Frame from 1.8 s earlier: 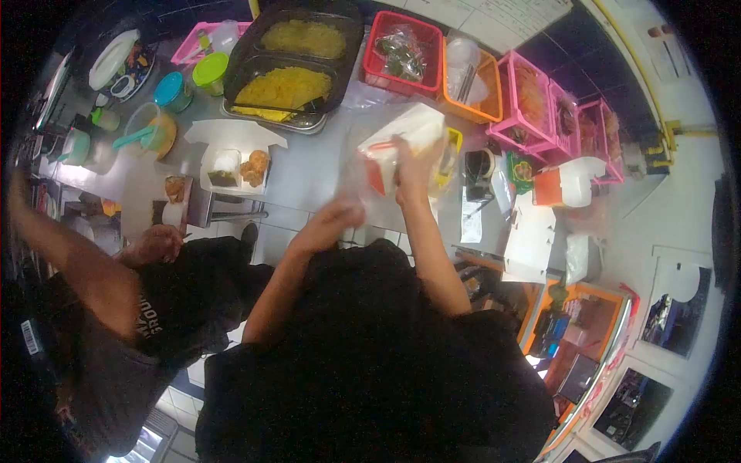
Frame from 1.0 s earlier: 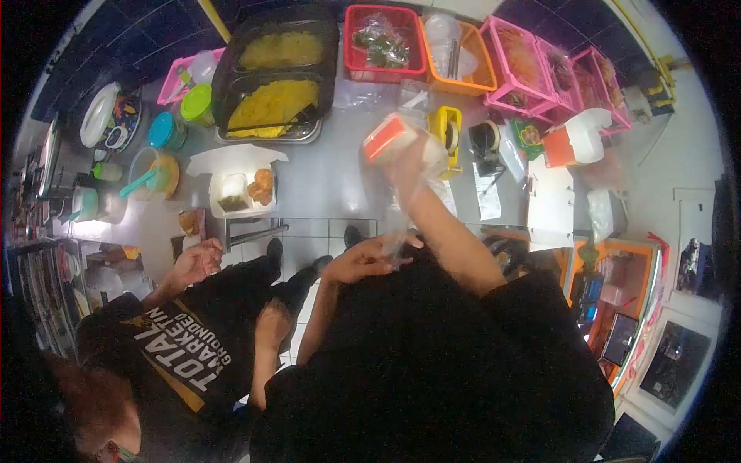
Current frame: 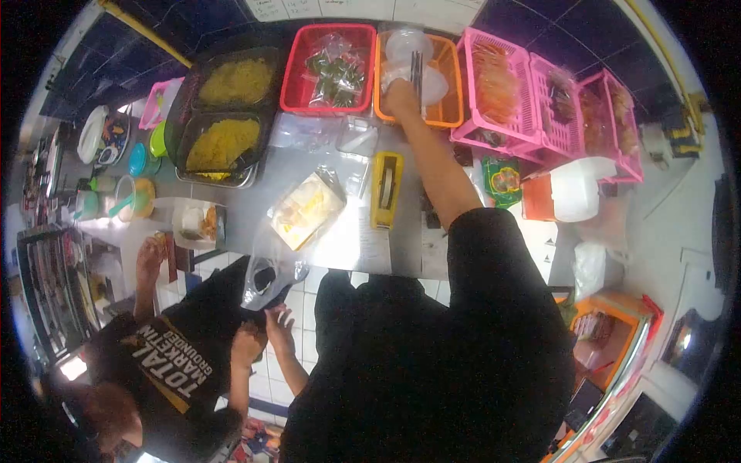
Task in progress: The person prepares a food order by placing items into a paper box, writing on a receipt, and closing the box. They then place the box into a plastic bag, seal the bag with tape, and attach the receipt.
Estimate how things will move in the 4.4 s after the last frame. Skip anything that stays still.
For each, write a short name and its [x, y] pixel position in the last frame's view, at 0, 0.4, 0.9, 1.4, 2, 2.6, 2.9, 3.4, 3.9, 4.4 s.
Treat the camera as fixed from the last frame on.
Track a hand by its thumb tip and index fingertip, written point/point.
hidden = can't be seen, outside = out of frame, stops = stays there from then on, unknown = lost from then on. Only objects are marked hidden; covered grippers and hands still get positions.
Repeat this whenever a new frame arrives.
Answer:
white paper food box with orange and green sides: [308, 210] [308, 210] [308, 210] [308, 210] [308, 210] [308, 210] [308, 210] [304, 216] [313, 260] [323, 251]
clear plastic carrier bag: [289, 237] [289, 237] [289, 237] [283, 242] [294, 236] [298, 239] [280, 234] [296, 238] [303, 276] [312, 275]
small white sauce packet: hidden [386, 90] [345, 157] [303, 237] hidden hidden hidden hidden hidden hidden
left hand: [265, 312]/[279, 310] [277, 311]/[290, 308] [298, 298]/[309, 295] [268, 278]/[265, 271] [293, 281]/[289, 268] [290, 279]/[290, 265] [280, 276]/[276, 263] [270, 286]/[264, 274] [283, 283]/[285, 270] [313, 311]/[283, 282]
right hand: [388, 90]/[394, 93] [426, 59]/[427, 59] [470, 41]/[470, 42] [297, 233]/[292, 221] [286, 205]/[284, 202] [296, 224]/[281, 207] [298, 238]/[280, 208] [325, 192]/[321, 187] [289, 275]/[263, 266] [293, 280]/[289, 274]

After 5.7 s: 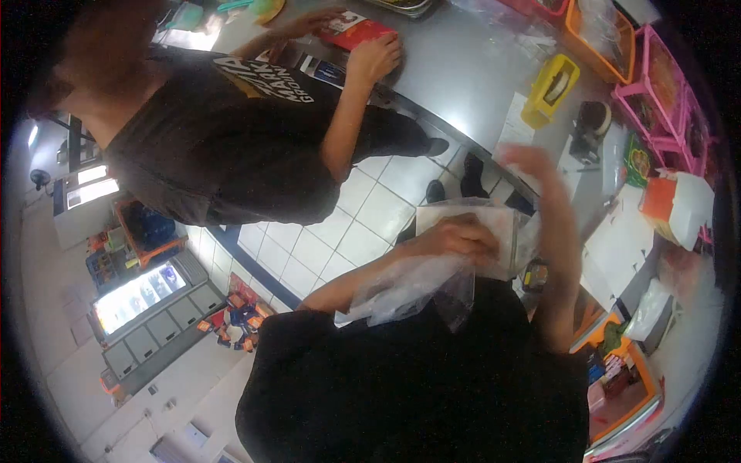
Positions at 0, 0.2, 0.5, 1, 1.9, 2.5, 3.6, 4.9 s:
white paper food box with orange and green sides: [467, 240] [484, 253] [483, 271] [568, 270] [586, 294] [547, 274] [534, 290] [533, 282]
clear plastic carrier bag: [440, 269] [433, 283] [440, 310] [575, 257] [616, 293] [546, 254] [531, 268] [530, 258]
left hand: [486, 263]/[485, 257] [483, 269]/[481, 264] [501, 270]/[492, 268] [603, 251]/[591, 268] [638, 283]/[608, 295] [564, 227]/[557, 244] [551, 252]/[540, 271] [549, 248]/[540, 264]
right hand: [533, 189]/[507, 160] [541, 208]/[504, 207] [548, 254]/[499, 235] [586, 310]/[586, 256] [615, 294]/[591, 258] [600, 292]/[610, 271] [531, 30]/[529, 27] [536, 25]/[531, 20]

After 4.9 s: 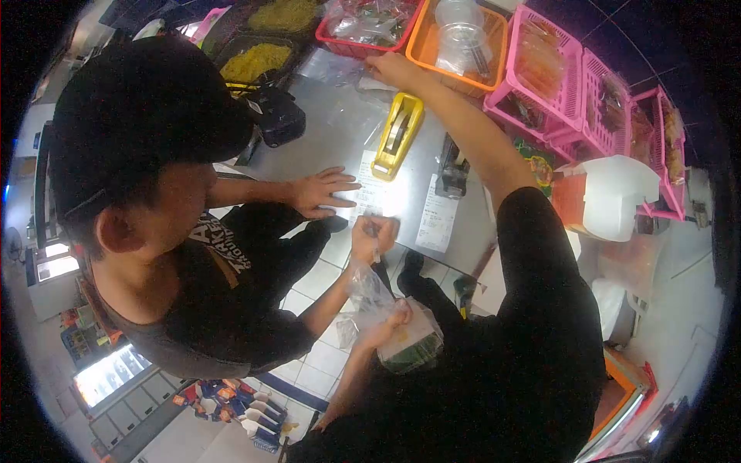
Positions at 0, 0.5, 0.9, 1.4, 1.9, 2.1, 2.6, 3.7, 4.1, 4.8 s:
white paper food box with orange and green sides: [406, 337] [410, 334] [415, 334] [417, 331] [418, 330] [419, 330] [410, 320] [460, 253] [483, 266] [482, 251]
clear plastic carrier bag: [386, 318] [391, 315] [395, 314] [396, 313] [397, 312] [396, 312] [376, 310] [469, 257] [497, 263] [512, 233]
small clear plastic pouch: [377, 83] [383, 78] [376, 71] [375, 68] [368, 85] [369, 87] hidden hidden hidden hidden
left hand: [405, 304]/[403, 321] [409, 303]/[409, 318] [411, 300]/[412, 317] [411, 298]/[419, 308] [410, 299]/[416, 306] [409, 300]/[415, 310] [387, 291]/[381, 300] [490, 230]/[493, 222] [510, 254]/[513, 249] [495, 231]/[503, 220]
right hand: [370, 71]/[369, 67] [374, 65]/[371, 61] [366, 60]/[359, 57] [368, 52]/[363, 48] [384, 81]/[382, 77] [382, 82]/[380, 77] [386, 73]/[384, 68] [528, 247]/[525, 240] [513, 260]/[519, 254] [520, 266]/[534, 262]

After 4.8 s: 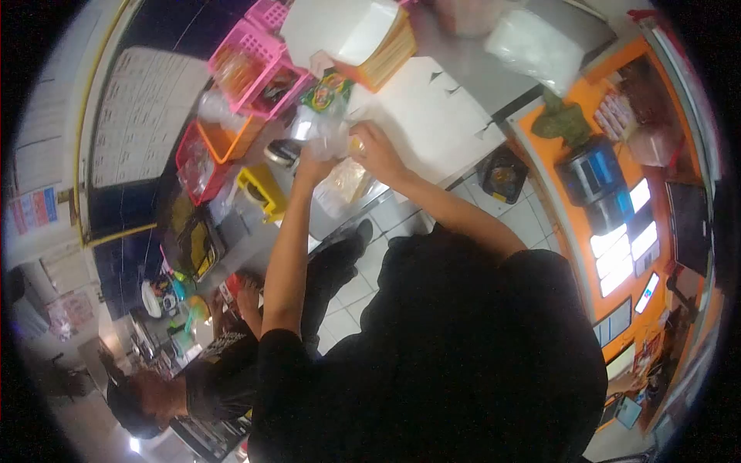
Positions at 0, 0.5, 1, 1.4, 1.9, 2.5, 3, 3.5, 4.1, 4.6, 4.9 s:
white paper food box with orange and green sides: [348, 176] [355, 154] stops
clear plastic carrier bag: [331, 148] [323, 150] [326, 169] [329, 171] [328, 169] [329, 170] [332, 176] [339, 176] [337, 179] [328, 192] [308, 185]
left hand: [340, 157]/[335, 146] [338, 157]/[338, 159] [343, 164]/[340, 154] [343, 163]/[335, 154] [340, 156]/[335, 156] [340, 155]/[335, 154] [342, 159]/[340, 151] [343, 162]/[340, 153] [344, 166]/[337, 161] [327, 196]/[315, 179] [305, 224]/[301, 215]
right hand: [353, 154]/[353, 138] [344, 172]/[342, 165] [346, 157]/[347, 151] [348, 158]/[348, 151] [346, 158]/[347, 150] [346, 157]/[348, 150] [344, 153]/[345, 146] [351, 148]/[349, 146] [346, 150]/[343, 149] [312, 140]/[311, 136] [286, 167]/[298, 164]

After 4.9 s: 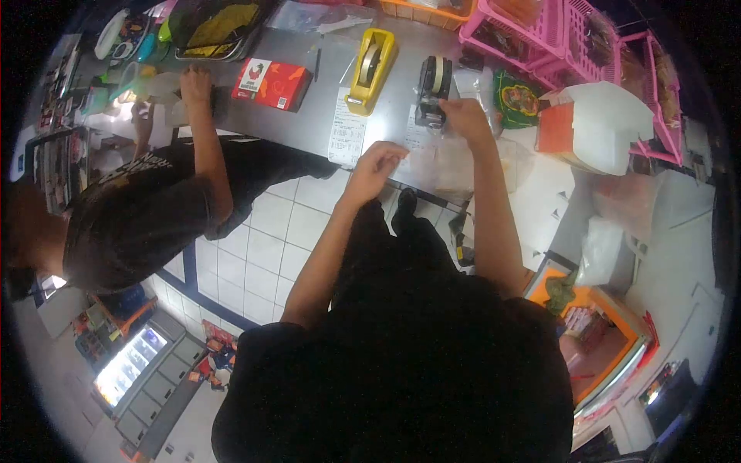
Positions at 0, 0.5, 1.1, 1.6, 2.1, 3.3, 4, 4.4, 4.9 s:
printed paper receipt: [420, 148] [420, 148] [420, 148] [420, 148] [419, 145] [408, 161] [354, 127] stops
strip of clear tape: hidden [359, 103] [354, 115] [355, 117] [354, 127] [352, 128] [344, 151] [343, 156] [343, 171]
left hand: [395, 164]/[405, 154] [352, 116]/[361, 112] [348, 106]/[359, 110] [352, 111]/[358, 113] [351, 119]/[356, 123] [344, 120]/[351, 123] [334, 141]/[341, 146] [336, 147]/[342, 152] [337, 160]/[343, 165]
right hand: [443, 102]/[447, 111] [355, 83]/[361, 96] [335, 158]/[330, 162] [335, 161]/[331, 164] [403, 144]/[426, 143] [409, 163]/[425, 151] [364, 128]/[358, 123] stops

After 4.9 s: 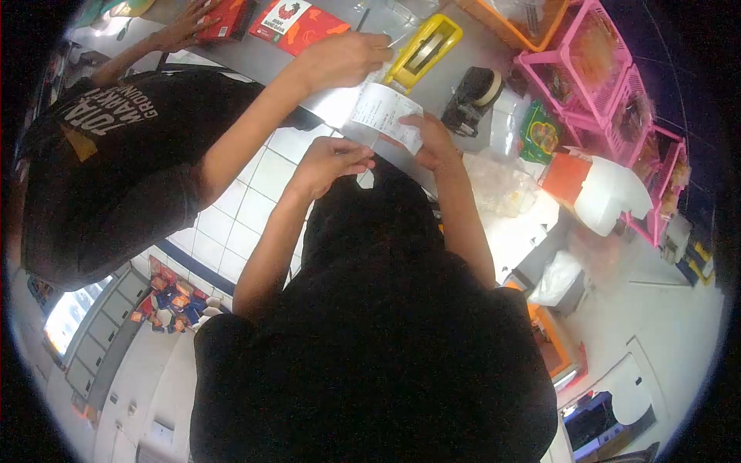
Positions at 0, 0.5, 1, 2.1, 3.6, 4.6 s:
white paper food box with orange and green sides: [502, 188] [502, 188] [502, 188] [502, 188] [502, 188] [484, 190]
printed paper receipt: [388, 116] [382, 118] [371, 124] [514, 275] [514, 212] hidden
strip of clear tape: [369, 162] [366, 163] [355, 174] hidden hidden hidden
left hand: [368, 149]/[369, 154] [363, 150]/[365, 154] [352, 162]/[353, 168] [470, 279]/[467, 273] [475, 218]/[455, 185] [456, 208]/[452, 185]
right hand: [401, 118]/[393, 109] [393, 124]/[386, 116] [389, 98]/[381, 98] [530, 265]/[533, 260] [520, 198]/[523, 192] [483, 162]/[495, 150]

